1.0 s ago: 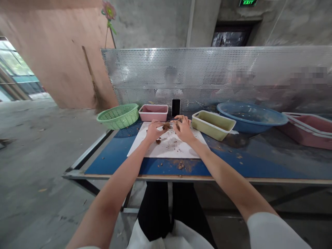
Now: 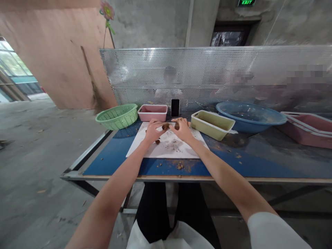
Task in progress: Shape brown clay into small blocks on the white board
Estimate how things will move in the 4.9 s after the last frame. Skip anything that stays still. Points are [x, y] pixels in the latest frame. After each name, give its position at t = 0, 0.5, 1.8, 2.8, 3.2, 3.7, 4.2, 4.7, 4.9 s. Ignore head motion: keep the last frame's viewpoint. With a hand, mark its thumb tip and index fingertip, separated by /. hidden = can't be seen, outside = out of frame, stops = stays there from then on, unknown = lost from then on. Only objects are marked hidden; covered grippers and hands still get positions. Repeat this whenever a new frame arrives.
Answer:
brown clay piece: [165, 127] [170, 129] [167, 127] [162, 134] stops
left hand: [167, 128]/[167, 124] [170, 132]/[172, 128] [168, 129]/[168, 126] [165, 135]/[164, 135] stops
right hand: [169, 126]/[171, 123] [167, 128]/[171, 129] [171, 124]/[170, 125] [166, 136]/[163, 134] [166, 135]/[164, 134] [166, 135]/[163, 134] [167, 135]/[163, 134] stops

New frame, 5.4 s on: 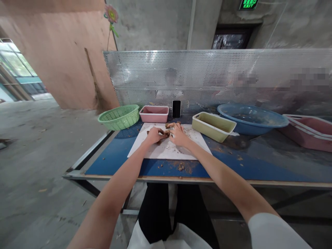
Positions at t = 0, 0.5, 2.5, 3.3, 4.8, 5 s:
left hand: [167, 135]/[164, 135] [169, 134]/[169, 131] unknown
right hand: [170, 136]/[164, 133] [172, 128]/[172, 123] [170, 137]/[168, 131] [170, 137]/[167, 131] [168, 138]/[169, 137] [169, 138]/[169, 137]

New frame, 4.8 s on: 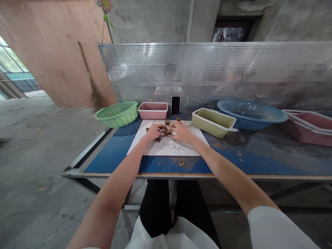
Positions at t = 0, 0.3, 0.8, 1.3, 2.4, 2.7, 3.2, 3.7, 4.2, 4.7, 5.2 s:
right hand: [168, 135]/[169, 134] [168, 134]/[169, 134] [170, 135]/[168, 136] [169, 134]/[169, 135] [167, 130]/[173, 133] [168, 128]/[173, 131] [172, 127]/[171, 128] [169, 128]/[170, 128] [171, 129]/[170, 127] [168, 130]/[168, 128] [168, 130]/[168, 129]

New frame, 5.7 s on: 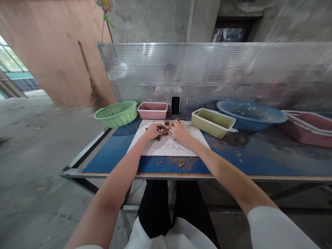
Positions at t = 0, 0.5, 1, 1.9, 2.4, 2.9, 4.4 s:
left hand: [168, 132]/[166, 130] [169, 132]/[166, 130] [168, 132]/[166, 130] [169, 129]/[166, 124] [172, 131]/[167, 127] [170, 131]/[168, 126] [169, 131]/[165, 120]
right hand: [167, 131]/[169, 130] [167, 131]/[169, 128] [168, 130]/[169, 129] [174, 123]/[173, 120] unknown

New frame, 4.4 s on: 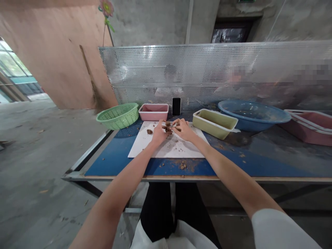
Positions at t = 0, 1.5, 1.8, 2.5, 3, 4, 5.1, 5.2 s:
left hand: [171, 132]/[167, 122] [172, 131]/[169, 117] [172, 131]/[168, 117] [172, 131]/[169, 118] [173, 131]/[169, 117] [175, 129]/[166, 114] [170, 131]/[167, 121] [169, 131]/[167, 123]
right hand: [172, 129]/[172, 133] [172, 126]/[173, 128] [173, 126]/[173, 128] [173, 126]/[175, 129] [174, 125]/[176, 128] [175, 121]/[171, 122] [171, 130]/[171, 127] [170, 131]/[170, 128]

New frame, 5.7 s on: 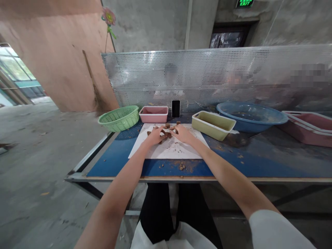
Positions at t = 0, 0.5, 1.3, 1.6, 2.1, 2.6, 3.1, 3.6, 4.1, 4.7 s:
right hand: [170, 132]/[170, 131] [171, 135]/[173, 137] [171, 136]/[175, 140] [171, 136]/[176, 140] [172, 131]/[173, 135] [171, 134]/[171, 131] [170, 136]/[171, 134] [170, 137]/[170, 132] [171, 136]/[170, 131] [170, 136]/[172, 134]

